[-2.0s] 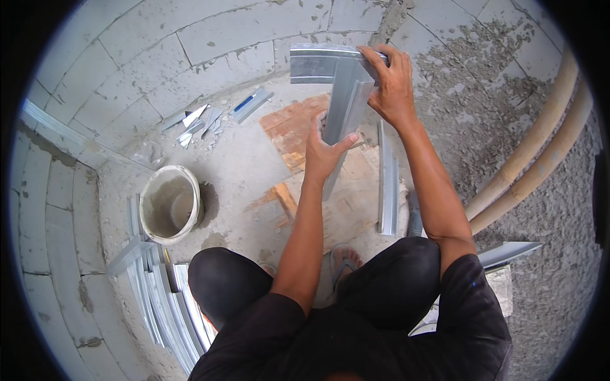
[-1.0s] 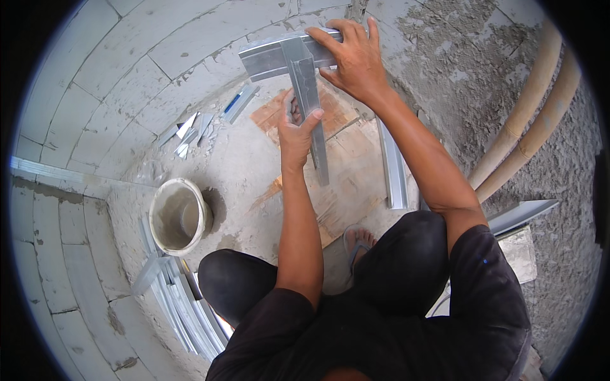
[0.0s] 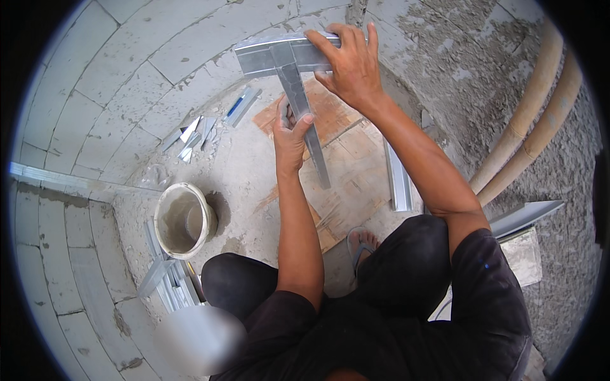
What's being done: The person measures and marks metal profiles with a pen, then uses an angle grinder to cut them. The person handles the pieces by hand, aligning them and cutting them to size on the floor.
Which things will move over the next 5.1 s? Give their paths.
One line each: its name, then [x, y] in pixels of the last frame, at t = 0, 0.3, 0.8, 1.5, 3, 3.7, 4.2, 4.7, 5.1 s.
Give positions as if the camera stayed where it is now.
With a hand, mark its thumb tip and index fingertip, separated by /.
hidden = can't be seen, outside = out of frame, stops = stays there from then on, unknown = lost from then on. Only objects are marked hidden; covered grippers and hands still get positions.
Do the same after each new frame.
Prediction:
long notched metal channel profile: [301, 107] [299, 108] [305, 107] [303, 105] [297, 104] [271, 102] [300, 102] [305, 97] [299, 97]
short metal channel piece: [289, 54] [286, 56] [271, 62] [258, 63] [337, 77] [280, 104] [313, 117] [317, 93] [306, 94]
left hand: [316, 114]/[297, 92] [315, 115]/[295, 92] [319, 113]/[298, 92] [318, 112]/[298, 89] [308, 110]/[290, 92] [273, 112]/[285, 102] [288, 107]/[302, 97] [334, 125]/[304, 101] [321, 128]/[302, 110]
right hand: [320, 70]/[307, 35] [319, 70]/[305, 37] [320, 70]/[306, 36] [316, 73]/[305, 34] [351, 70]/[350, 64] [303, 80]/[301, 84] [331, 76]/[324, 80] [343, 64]/[335, 67] [337, 53]/[336, 46]

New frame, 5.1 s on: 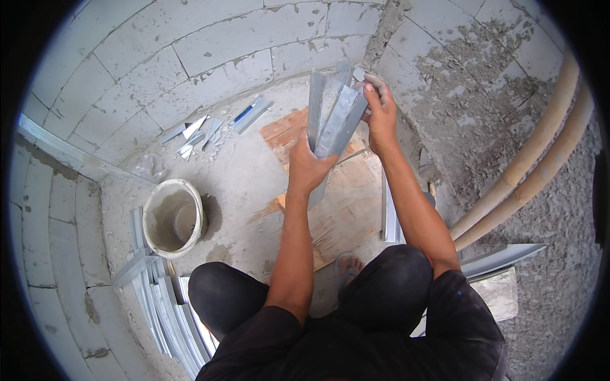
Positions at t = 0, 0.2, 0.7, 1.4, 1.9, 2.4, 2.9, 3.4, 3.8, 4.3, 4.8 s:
long notched metal channel profile: [319, 119] [319, 126] [331, 197] [318, 168] [307, 157] [309, 127] [308, 129] [302, 140] [303, 141] [315, 140] [314, 140]
short metal channel piece: [342, 122] [343, 127] [354, 202] [334, 153] [337, 144] [345, 157] stops
metal profile with pointed angled end: [390, 202] [390, 202] [390, 202] [390, 202] [390, 202] [394, 171] [385, 148] [353, 131] [359, 133] [367, 135] [367, 135]
left hand: [335, 153]/[319, 132] [333, 157]/[320, 134] [337, 203]/[341, 189] [338, 170]/[325, 157] [310, 137]/[307, 138] [312, 127]/[308, 120] [319, 138]/[305, 120] [328, 153]/[312, 128] [329, 151]/[319, 133] [339, 154]/[329, 130] [339, 155]/[326, 129]
right hand: [365, 85]/[364, 77] [356, 102]/[367, 59] [380, 200]/[394, 177] [333, 157]/[337, 149] [333, 139]/[345, 146] [378, 184]/[405, 178] [376, 185]/[379, 170] [325, 196]/[327, 164] [323, 199]/[328, 165] [331, 180]/[348, 158] [324, 197]/[336, 169]

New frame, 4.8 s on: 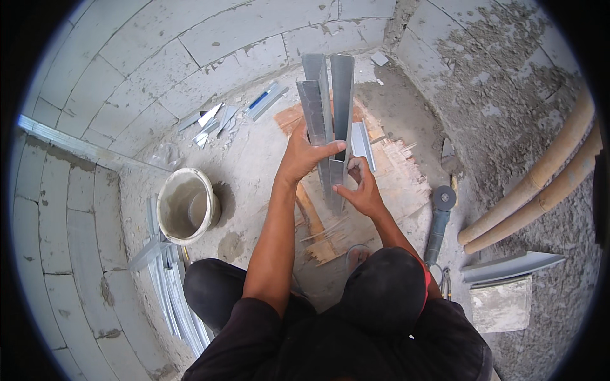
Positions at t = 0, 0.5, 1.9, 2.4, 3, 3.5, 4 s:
long notched metal channel profile: [319, 129] [315, 128] [322, 123] [323, 114] [303, 116] stops
metal profile with pointed angled end: [341, 129] [340, 131] [355, 128] [421, 139] [410, 139] [420, 137] [423, 144]
left hand: [345, 145]/[333, 117] [342, 153]/[331, 120] [349, 157]/[336, 126] [347, 132]/[322, 119] [330, 125]/[301, 114] [327, 128]/[302, 116] [331, 134]/[308, 118]
right hand: [334, 188]/[348, 158] [334, 185]/[348, 144] [335, 179]/[354, 142] [411, 137]/[433, 132] [396, 162]/[418, 148] [421, 156]/[434, 150] [355, 161]/[378, 147]

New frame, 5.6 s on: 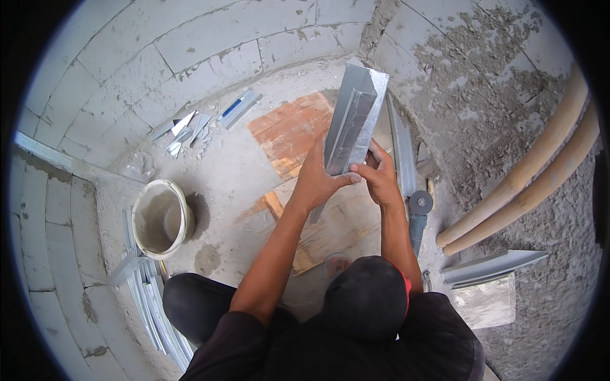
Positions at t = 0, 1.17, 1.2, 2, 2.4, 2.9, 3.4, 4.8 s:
long notched metal channel profile: [341, 138] [307, 119] [307, 118] [304, 113] [306, 114] [353, 146] [343, 138] [336, 97]
short metal channel piece: [370, 116] [366, 189] [365, 189] [364, 190] [362, 192] [360, 201] hidden [374, 175]
left hand: [364, 180]/[337, 133] [313, 120]/[314, 122] [315, 120]/[312, 122] [329, 119]/[299, 124] [330, 123]/[301, 125] [349, 161]/[350, 116] [321, 136]/[286, 111] [359, 147]/[323, 106]
right hand: [349, 167]/[355, 131] [364, 203]/[388, 187] [363, 202]/[387, 187] [354, 205]/[370, 191] [352, 201]/[367, 188] [437, 122]/[374, 133] [360, 211]/[355, 167] [374, 182]/[384, 176]

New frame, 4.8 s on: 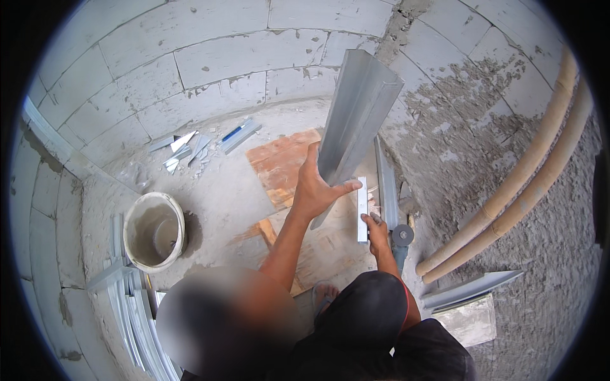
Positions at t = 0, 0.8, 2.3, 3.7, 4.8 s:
long notched metal channel profile: [345, 138] [347, 156] [313, 232] [293, 230] [276, 220]
short metal channel piece: [362, 210] [378, 151] [353, 226] [317, 250] [310, 246]
left hand: [361, 182]/[332, 144] [362, 211]/[351, 157] [326, 223]/[329, 236] [309, 221]/[298, 217] [319, 239]/[295, 209]
right hand: [362, 215]/[370, 211] [373, 169]/[372, 147] [377, 210]/[385, 190] [342, 261]/[342, 260] [331, 261]/[335, 258]

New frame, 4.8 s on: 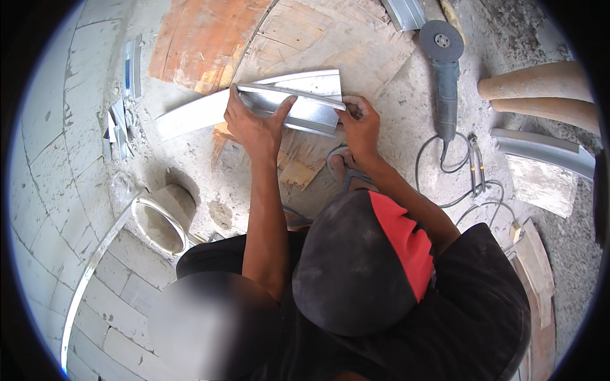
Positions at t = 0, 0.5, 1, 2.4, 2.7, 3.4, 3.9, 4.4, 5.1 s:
short metal channel piece: [294, 109] [293, 107] [294, 109] [290, 108] [301, 101] [303, 96] [301, 98] [307, 98] [298, 101]
metal profile with pointed angled end: [404, 12] [404, 12] [404, 12] [404, 12] [404, 12] [404, 12] [404, 12] [404, 12] outside
blue pen: [128, 72] [128, 72] [128, 72] [128, 72] [128, 72] [128, 72] [128, 72] [131, 76] outside
left hand: [295, 100]/[234, 88] [298, 100]/[233, 90] [311, 108]/[246, 93] [301, 105]/[242, 92] [311, 102]/[251, 87] [320, 97]/[266, 83] [321, 96]/[271, 80] [321, 98]/[271, 82] [306, 103]/[249, 89]
right hand: [337, 109]/[341, 101] [338, 109]/[341, 103] [339, 108]/[341, 101] [335, 108]/[338, 101] [381, 97]/[385, 85] [136, 81]/[130, 72] [139, 80]/[137, 69] [131, 65]/[131, 65] outside

